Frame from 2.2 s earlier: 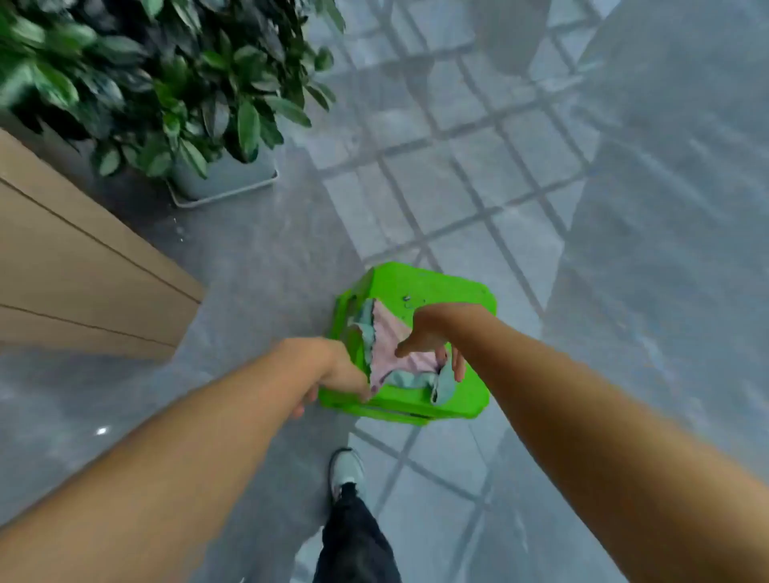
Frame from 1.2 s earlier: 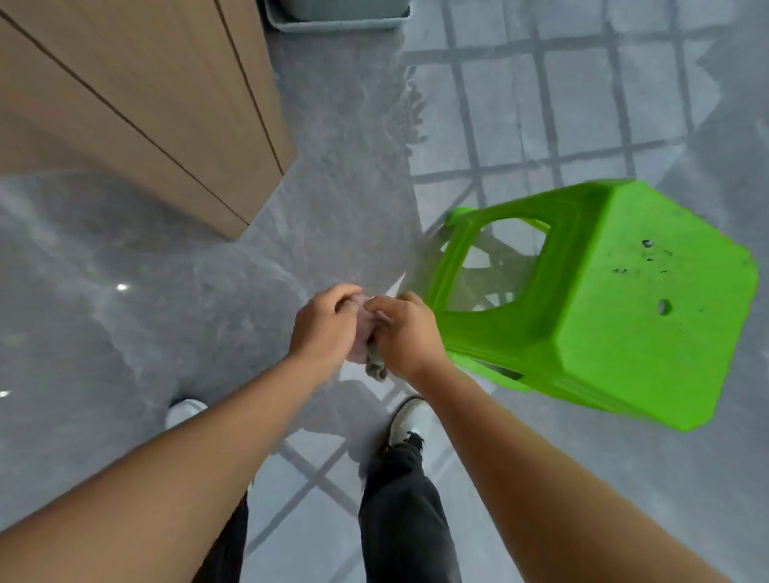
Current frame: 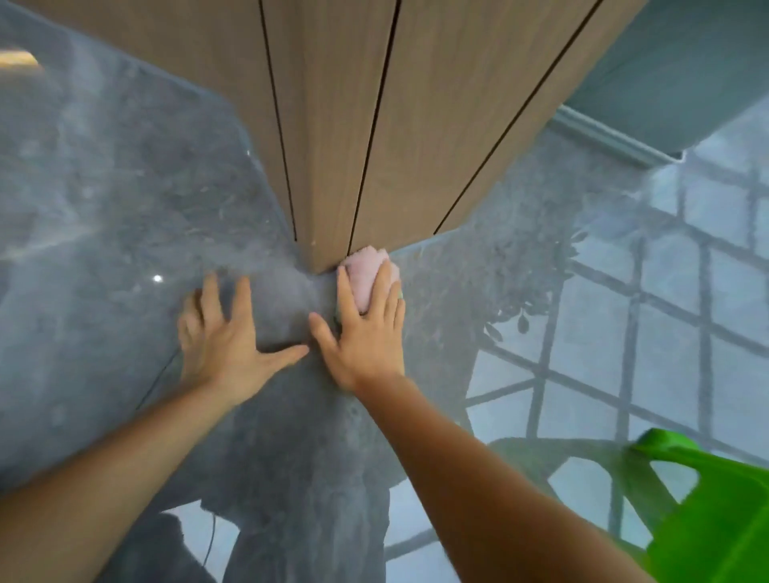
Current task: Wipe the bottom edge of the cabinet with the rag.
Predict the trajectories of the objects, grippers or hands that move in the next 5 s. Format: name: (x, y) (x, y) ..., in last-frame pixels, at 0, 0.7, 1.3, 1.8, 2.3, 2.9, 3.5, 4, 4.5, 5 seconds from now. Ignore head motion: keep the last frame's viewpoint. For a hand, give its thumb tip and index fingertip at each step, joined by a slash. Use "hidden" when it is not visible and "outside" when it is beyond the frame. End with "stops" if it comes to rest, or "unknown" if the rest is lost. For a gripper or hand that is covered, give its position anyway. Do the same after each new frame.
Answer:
pink and green rag: (368, 276) (357, 286) (390, 269) (381, 270) (379, 267) (470, 232) (338, 290) (288, 296) (235, 217) (196, 117)
left hand: (312, 346)/(239, 279) (310, 355)/(232, 283) (306, 349)/(225, 277) (305, 349)/(224, 278) (306, 346)/(221, 276) (304, 350)/(224, 278) (308, 350)/(221, 276) (283, 376)/(227, 281) (156, 272)/(86, 248) (155, 279)/(87, 258)
right hand: (316, 316)/(345, 268) (324, 330)/(331, 289) (356, 309)/(367, 262) (317, 312)/(363, 257) (305, 329)/(344, 275) (419, 261)/(440, 240) (331, 354)/(324, 291) (292, 376)/(269, 319) (192, 270)/(202, 202) (141, 153)/(163, 96)

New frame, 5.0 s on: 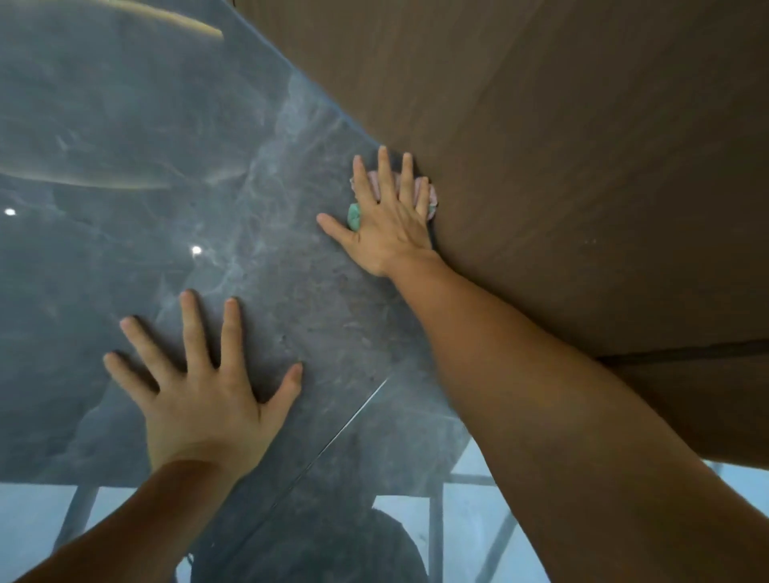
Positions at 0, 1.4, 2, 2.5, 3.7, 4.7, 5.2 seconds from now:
pink and green rag: (392, 198) (599, 464) (511, 475) (564, 431) (410, 339) (389, 267) (385, 232)
left hand: (291, 367)/(223, 312) (331, 417)/(266, 369) (327, 416)/(265, 367) (325, 414)/(264, 366) (326, 413)/(264, 368) (328, 423)/(264, 380) (325, 423)/(262, 378)
right hand: (321, 216)/(360, 161) (533, 502)/(552, 427) (516, 470)/(584, 440) (516, 437)/(610, 416) (321, 379)/(389, 312) (319, 311)/(342, 249) (318, 271)/(336, 218)

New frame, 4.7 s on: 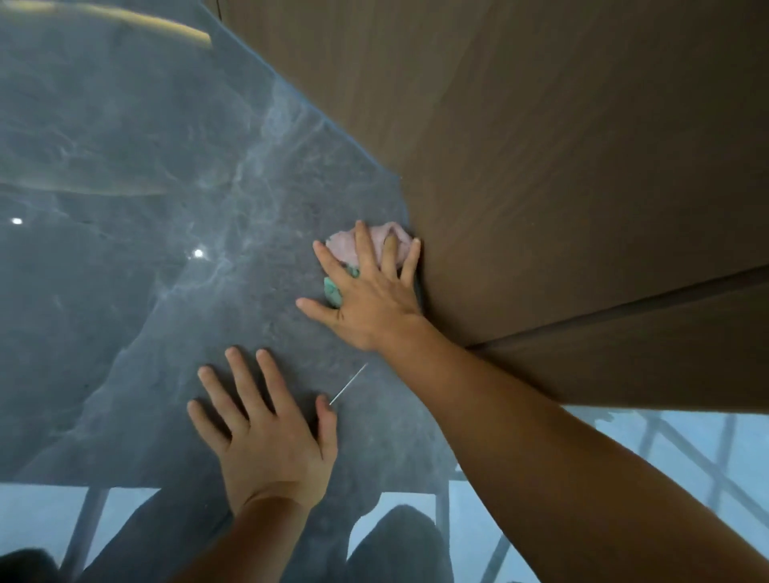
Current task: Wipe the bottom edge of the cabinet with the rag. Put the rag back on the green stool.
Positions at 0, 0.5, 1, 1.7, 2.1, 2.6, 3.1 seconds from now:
pink and green rag: (367, 256) (362, 223) (369, 216) (430, 439) (599, 411) hidden hidden
right hand: (301, 298)/(322, 240) (300, 261)/(316, 212) (308, 243)/(332, 196) (407, 518)/(393, 446) (568, 437)/(567, 389) unknown

